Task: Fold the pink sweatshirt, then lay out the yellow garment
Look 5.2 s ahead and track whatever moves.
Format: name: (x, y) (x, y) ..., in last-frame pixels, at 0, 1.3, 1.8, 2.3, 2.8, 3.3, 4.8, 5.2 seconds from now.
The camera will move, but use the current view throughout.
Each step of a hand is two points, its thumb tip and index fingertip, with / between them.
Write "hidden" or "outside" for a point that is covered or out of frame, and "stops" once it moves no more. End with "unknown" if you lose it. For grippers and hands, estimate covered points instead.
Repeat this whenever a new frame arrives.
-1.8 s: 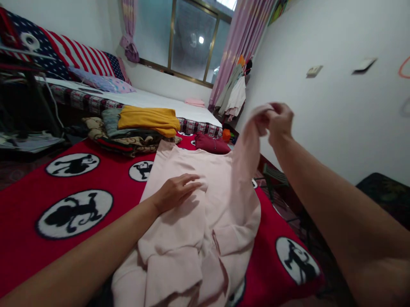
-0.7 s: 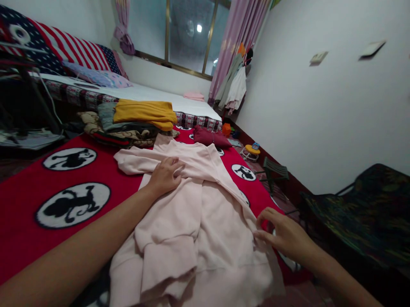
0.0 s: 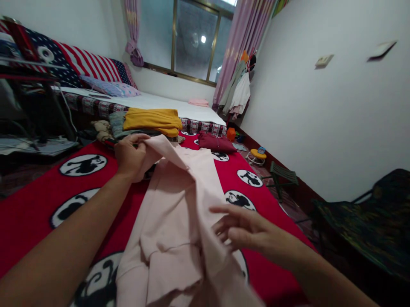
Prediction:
pink sweatshirt: (183, 217) (190, 194) (188, 195) (189, 198) (185, 196) (182, 210) (176, 210) (178, 215)
left hand: (143, 143)/(151, 138) (186, 205)/(189, 197) (201, 203)/(199, 190) (207, 186)/(207, 185) (217, 202)/(214, 195) (212, 202)/(214, 201) (54, 123)/(87, 128) (173, 152)/(179, 153)
right hand: (227, 226)/(216, 214) (201, 155)/(199, 155) (211, 149)/(211, 151) (213, 148)/(212, 148) (208, 157)/(206, 155) (201, 166)/(200, 163) (175, 173)/(175, 180) (204, 155)/(192, 163)

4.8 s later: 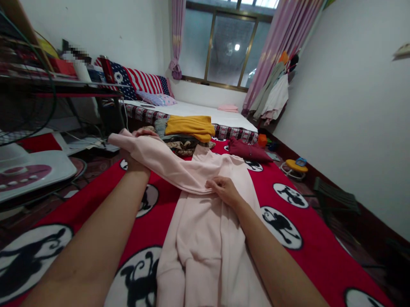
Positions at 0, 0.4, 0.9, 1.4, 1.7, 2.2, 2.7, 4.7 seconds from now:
pink sweatshirt: (208, 217) (210, 224) (212, 220) (215, 213) (215, 219) (216, 227) (216, 222) (220, 207)
left hand: (125, 130)/(144, 135) (211, 160)/(216, 160) (215, 178)/(211, 172) (213, 187)/(216, 182) (213, 164)/(214, 161) (212, 183)/(210, 175) (207, 174)/(209, 173) (223, 195)/(223, 194)
right hand: (208, 179)/(207, 187) (237, 164)/(224, 170) (223, 168)/(224, 167) (228, 165)/(231, 158) (235, 152)/(234, 153) (223, 170)/(221, 167) (224, 206)/(210, 198) (239, 156)/(242, 158)

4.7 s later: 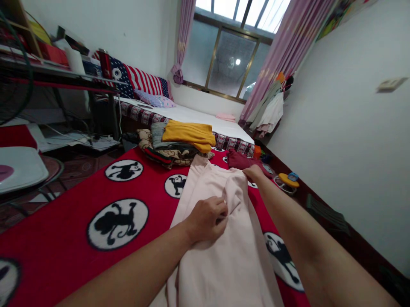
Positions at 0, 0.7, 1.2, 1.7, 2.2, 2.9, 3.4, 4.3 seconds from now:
pink sweatshirt: (218, 230) (217, 233) (213, 249) (216, 256) (217, 253) (214, 176) stops
left hand: (224, 219)/(224, 218) (202, 197)/(209, 193) (203, 193)/(204, 189) (177, 222)/(200, 216) (169, 306)/outside (220, 186)/(220, 176) (222, 201)/(219, 182) (199, 180)/(197, 173)
right hand: (239, 170)/(243, 173) (224, 173)/(224, 169) (220, 245)/(211, 224) (280, 296)/(263, 265) outside/(243, 290) (229, 187)/(230, 178) (241, 179)/(243, 178) (235, 176)/(239, 172)

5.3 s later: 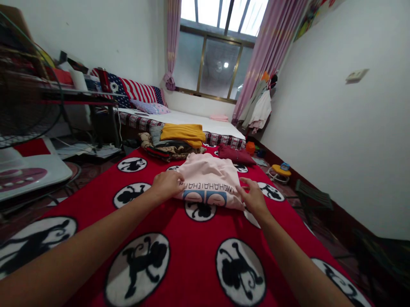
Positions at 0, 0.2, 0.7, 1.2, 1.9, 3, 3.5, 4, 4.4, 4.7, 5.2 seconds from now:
pink sweatshirt: (210, 180) (208, 178) (206, 178) (206, 179) (203, 179) (214, 162) (232, 191) stops
left hand: (184, 186)/(183, 180) (192, 161)/(189, 159) (198, 153)/(197, 146) (197, 163)/(194, 158) (188, 168)/(181, 164) (190, 142)/(197, 144) (203, 170)/(202, 164) (201, 176)/(201, 178) (202, 176)/(202, 180) (204, 182)/(200, 184) (206, 182)/(200, 184)
right hand: (237, 185)/(238, 179) (231, 172)/(240, 167) (225, 164)/(226, 156) (212, 172)/(217, 167) (228, 175)/(227, 172) (219, 156)/(220, 150) unknown

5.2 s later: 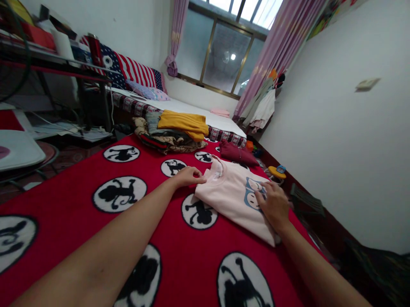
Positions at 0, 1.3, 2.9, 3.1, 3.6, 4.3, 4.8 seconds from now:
pink sweatshirt: (237, 194) (240, 149) (244, 152) stops
mustard yellow garment: (183, 124) (183, 124) (186, 123) (188, 123) (202, 187) (193, 188) (206, 180)
left hand: (207, 181)/(200, 183) (199, 169)/(202, 169) (179, 129)/(175, 122) (180, 126)/(178, 123) (214, 241)/(217, 241) (208, 194)/(207, 177) (212, 199)/(217, 180)
right hand: (256, 190)/(260, 187) (251, 146)/(256, 142) (209, 179)/(209, 176) (212, 177)/(210, 176) unknown

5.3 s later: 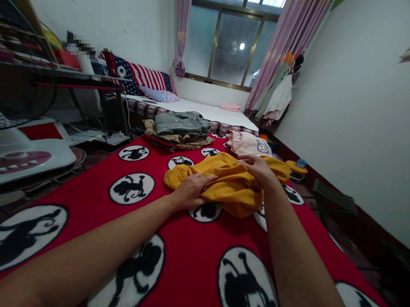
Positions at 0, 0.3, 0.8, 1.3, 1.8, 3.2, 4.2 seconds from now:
mustard yellow garment: (224, 182) (221, 186) (220, 185) (216, 193) (220, 149) (211, 204) (206, 202)
left hand: (209, 198)/(217, 178) (215, 192)/(208, 191) (194, 169)/(192, 161) unknown
right hand: (237, 162)/(238, 159) (226, 187)/(231, 183) (222, 154)/(221, 154) (227, 186)/(228, 185) (242, 153)/(255, 140) (276, 170)/(276, 163) (231, 174)/(230, 172)

